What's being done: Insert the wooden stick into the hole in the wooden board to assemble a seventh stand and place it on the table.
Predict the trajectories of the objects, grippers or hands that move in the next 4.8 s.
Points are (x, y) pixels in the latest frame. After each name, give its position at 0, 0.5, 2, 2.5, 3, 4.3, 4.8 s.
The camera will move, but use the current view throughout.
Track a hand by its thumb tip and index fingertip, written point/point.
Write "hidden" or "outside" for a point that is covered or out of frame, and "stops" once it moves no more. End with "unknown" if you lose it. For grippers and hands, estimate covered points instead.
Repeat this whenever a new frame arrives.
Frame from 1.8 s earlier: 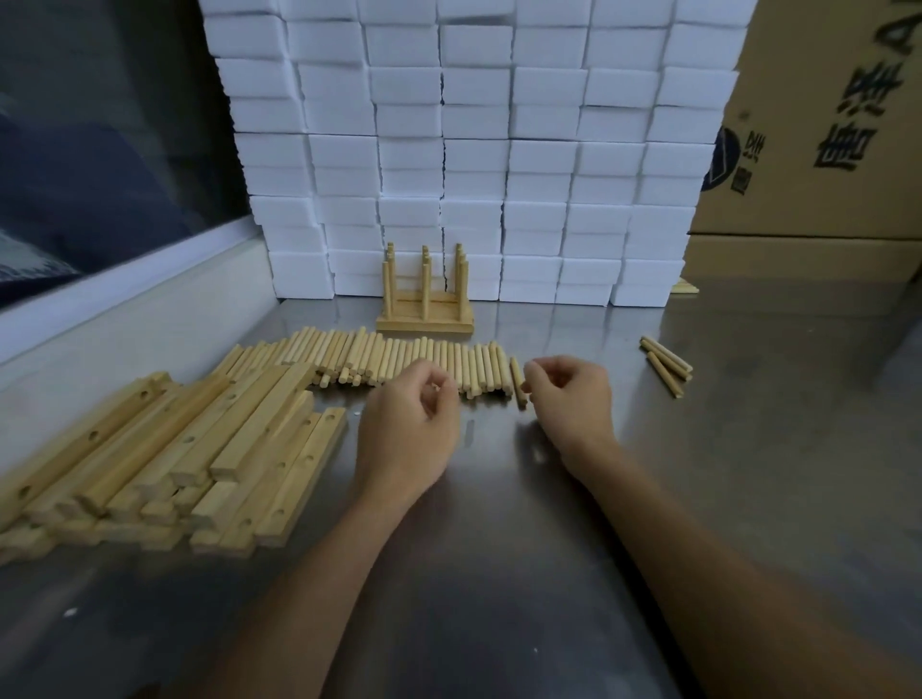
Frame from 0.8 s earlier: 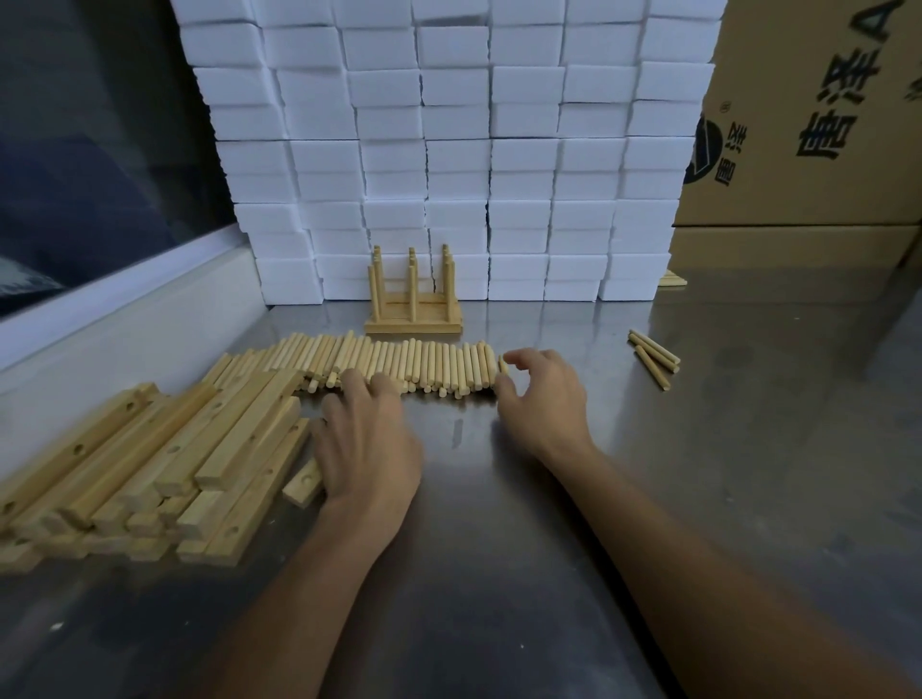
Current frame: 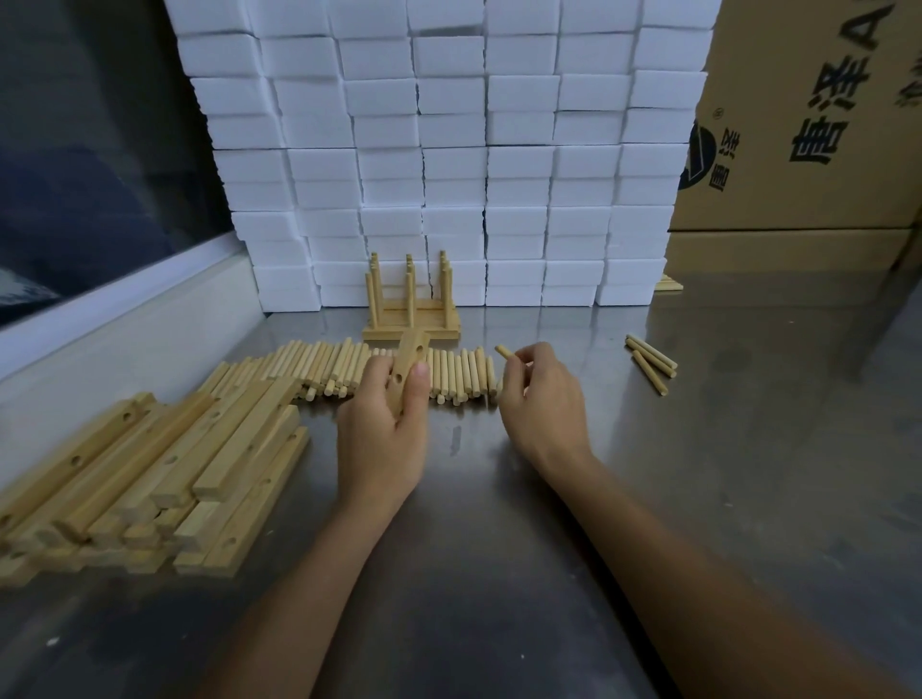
wooden board with holes: (405, 375) (388, 412) (397, 410) (411, 422) (419, 424) (435, 424) (409, 430)
round wooden stick: (511, 357) (516, 365) (527, 358) (479, 381) (478, 382) (472, 390) (472, 368)
left hand: (420, 358)/(416, 391) (382, 376)/(415, 369) (388, 372)/(420, 373) (429, 381)/(441, 365) (445, 388)/(449, 360) (453, 396)/(452, 359) (423, 388)/(428, 374)
right hand: (510, 357)/(511, 361) (507, 349)/(509, 360) (522, 347)/(514, 359) (462, 375)/(469, 369) (464, 378)/(471, 375) (480, 378)/(475, 400) (545, 338)/(521, 342)

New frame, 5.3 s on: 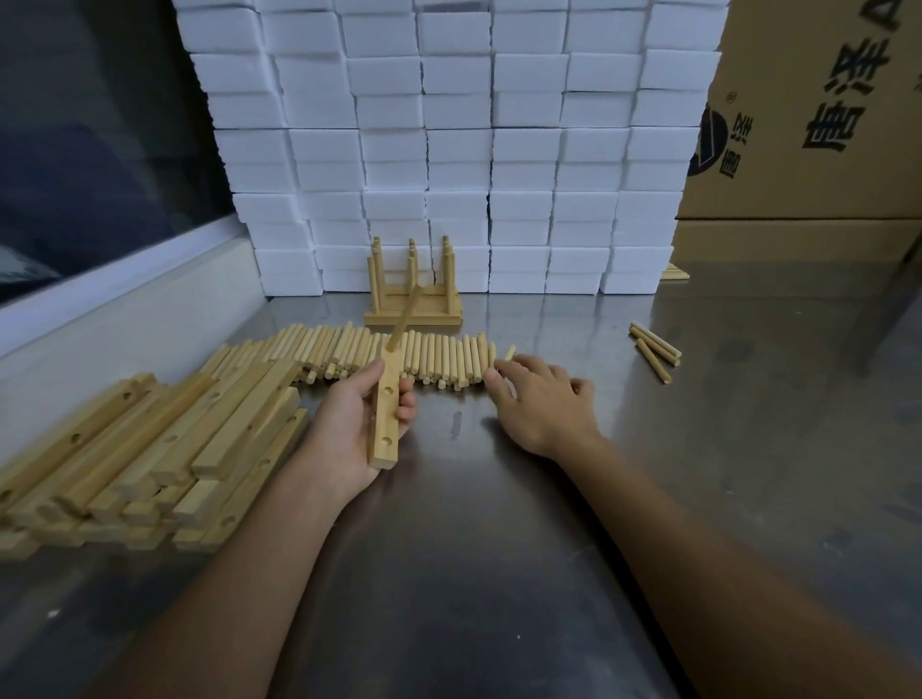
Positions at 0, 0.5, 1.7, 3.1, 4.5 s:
wooden board with holes: (388, 404) (387, 403) (380, 400) (402, 394) (420, 397)
round wooden stick: (403, 317) (408, 318) (365, 311) (424, 307) (476, 334)
round wooden stick: (509, 359) (512, 374) (528, 339) (449, 385) (444, 388)
left hand: (388, 359)/(410, 366) (389, 359)/(412, 368) (377, 356)/(407, 364) (402, 366)/(421, 369) (423, 376)/(425, 370)
right hand: (490, 369)/(491, 367) (513, 376)/(521, 384) (516, 336)/(517, 336) (435, 379)/(427, 382) (459, 391)/(452, 393)

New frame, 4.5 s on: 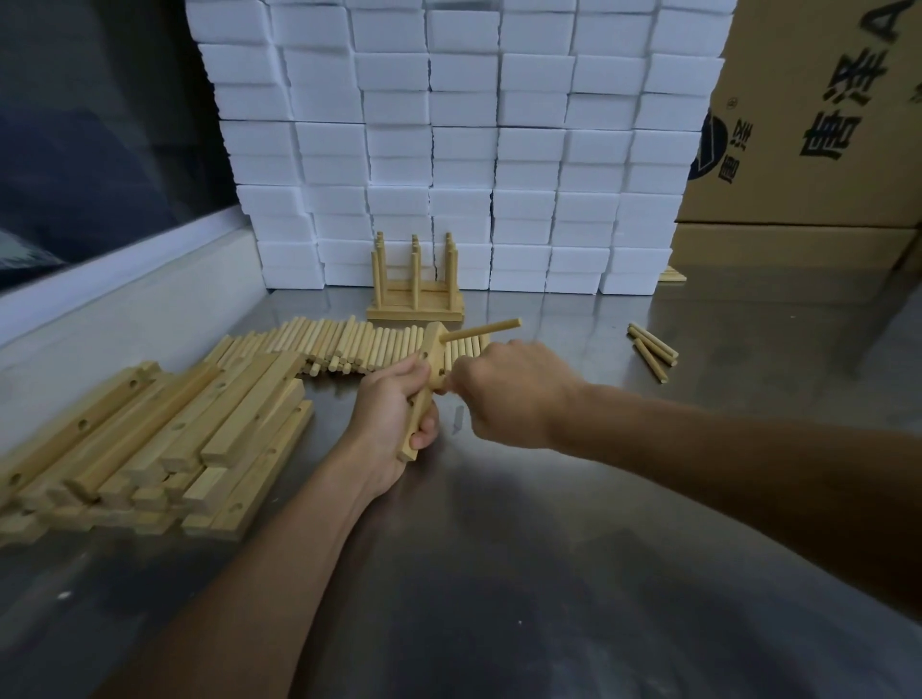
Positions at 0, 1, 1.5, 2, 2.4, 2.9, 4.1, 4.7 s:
wooden board with holes: (424, 391) (405, 388) (405, 388) (405, 388) (405, 388) (404, 387) (400, 380) (399, 379)
round wooden stick: (480, 330) (429, 311) (432, 309) (432, 310) (432, 310) (433, 310) (428, 299) (425, 299)
round wooden stick: (448, 382) (434, 348) (434, 348) (434, 348) (434, 348) (435, 348) (423, 336) (420, 339)
round wooden stick: (497, 365) (497, 365) (501, 363) (526, 334) (528, 339) (527, 352) (535, 341) (436, 375)
left hand: (427, 370)/(428, 365) (404, 362)/(425, 357) stops
right hand: (463, 386)/(456, 388) (540, 353)/(531, 388) (490, 366)/(511, 383) (551, 352)/(543, 343) (513, 320)/(537, 375) (502, 328)/(536, 388) (527, 331)/(523, 316) (437, 374)/(439, 392)

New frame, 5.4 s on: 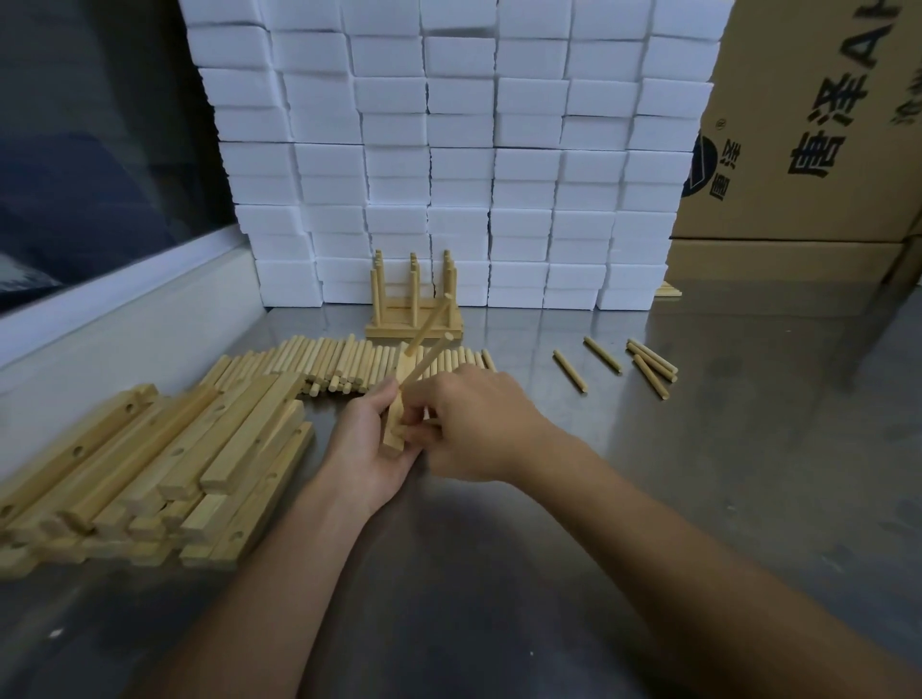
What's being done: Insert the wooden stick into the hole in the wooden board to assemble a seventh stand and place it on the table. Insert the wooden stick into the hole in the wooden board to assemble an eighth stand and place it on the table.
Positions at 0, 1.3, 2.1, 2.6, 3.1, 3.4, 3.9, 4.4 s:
wooden board with holes: (398, 401) hidden (413, 390) (439, 343) (414, 335) (407, 338) (414, 339) (414, 339)
round wooden stick: (429, 323) (438, 326) (396, 315) (412, 283) (376, 299) stops
round wooden stick: (425, 363) hidden (439, 346) (462, 300) (416, 299) stops
round wooden stick: (419, 422) hidden (485, 368) (510, 316) (457, 298) (450, 302) stops
left hand: (401, 388)/(413, 369) (399, 402)/(416, 400) (413, 384)/(431, 379) (376, 363)/(402, 378) (367, 364)/(402, 379) (371, 364)/(404, 377) (372, 361)/(404, 375) (417, 370)/(427, 375)
right hand: (409, 424)/(410, 426) (389, 425)/(409, 410) (449, 397)/(473, 404) (483, 359)/(490, 367) (449, 339)/(464, 339) (450, 337)/(461, 338) (474, 322)/(476, 332) (531, 374)/(523, 385)

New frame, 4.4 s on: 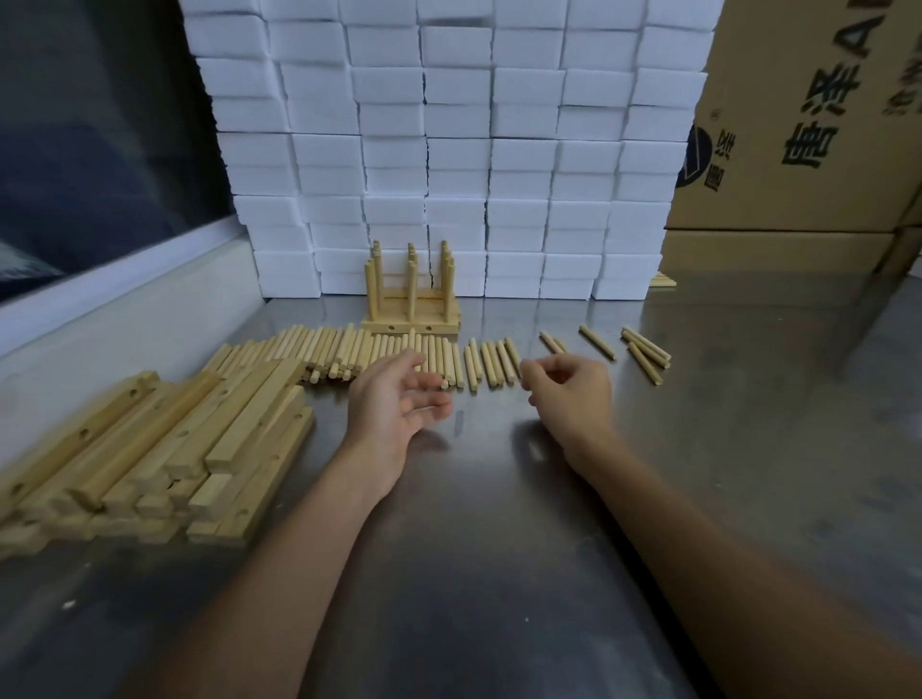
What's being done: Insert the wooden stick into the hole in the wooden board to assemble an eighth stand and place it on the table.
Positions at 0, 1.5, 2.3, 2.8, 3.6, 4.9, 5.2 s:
wooden board with holes: (255, 414) (381, 352) (398, 381) (406, 393) (408, 394) (414, 392) (419, 395)
left hand: (416, 355)/(426, 360) (374, 362)/(386, 306) (385, 330)/(405, 338) (397, 368)/(428, 352) (402, 364)/(429, 355) (411, 361)/(429, 356) (419, 362)/(438, 358)
right hand: (528, 359)/(520, 370) (524, 362)/(517, 377) (474, 388)/(496, 363) (531, 382)/(534, 393) (519, 344)/(517, 378) (499, 354)/(504, 358) (488, 355)/(513, 369)

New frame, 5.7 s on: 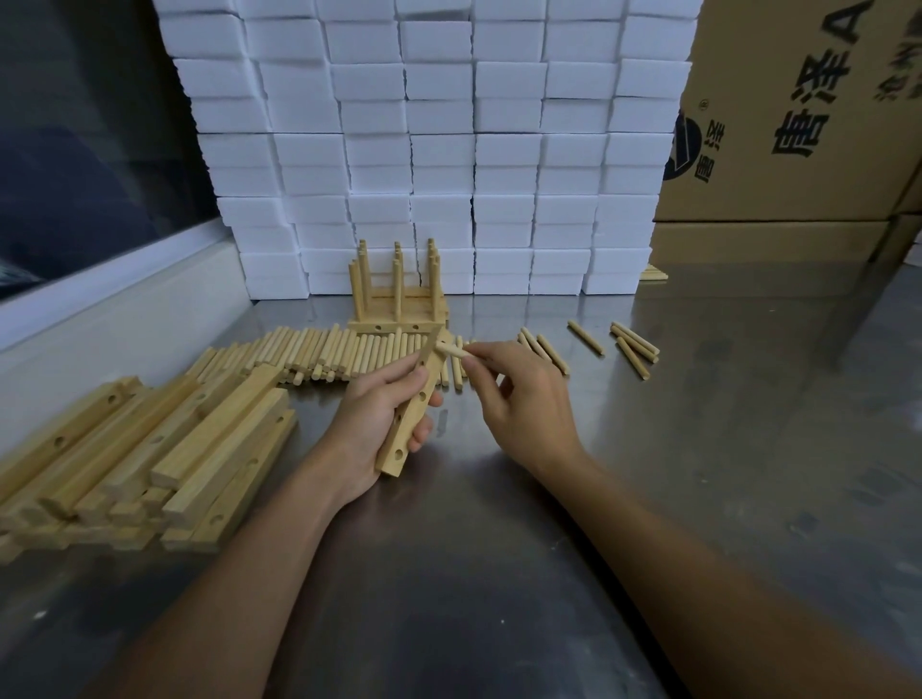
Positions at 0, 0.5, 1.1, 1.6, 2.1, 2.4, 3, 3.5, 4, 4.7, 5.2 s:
wooden board with holes: (413, 402) (420, 400) (428, 400) (429, 411) (402, 401) (394, 398) (396, 399) (397, 398) (403, 397) stops
round wooden stick: (462, 355) (469, 362) (473, 367) (506, 370) (428, 320) (410, 317) (416, 316) (418, 316) (394, 314) (398, 307) (401, 306)
round wooden stick: (478, 357) (478, 357) (478, 357) (478, 357) (478, 357) (478, 357) (478, 356) (490, 380) (486, 339) (491, 351) (485, 359)
left hand: (424, 371)/(439, 353) (435, 376)/(444, 342) (441, 377)/(447, 344) (442, 382)/(460, 363) (410, 371)/(432, 379) (398, 367)/(422, 369) (402, 366)/(424, 371) (402, 368)/(426, 372) (412, 382)/(435, 380) (412, 369)/(426, 372) (410, 370)/(425, 371)
right hand: (469, 360)/(465, 350) (477, 363)/(477, 371) (476, 367)/(476, 380) (477, 360)/(485, 365) (468, 379)/(464, 381) (462, 375)/(496, 349) (451, 378)/(471, 376) (500, 394)/(506, 384) (484, 344)/(485, 370) (485, 347)/(488, 367) (475, 356)/(477, 360)

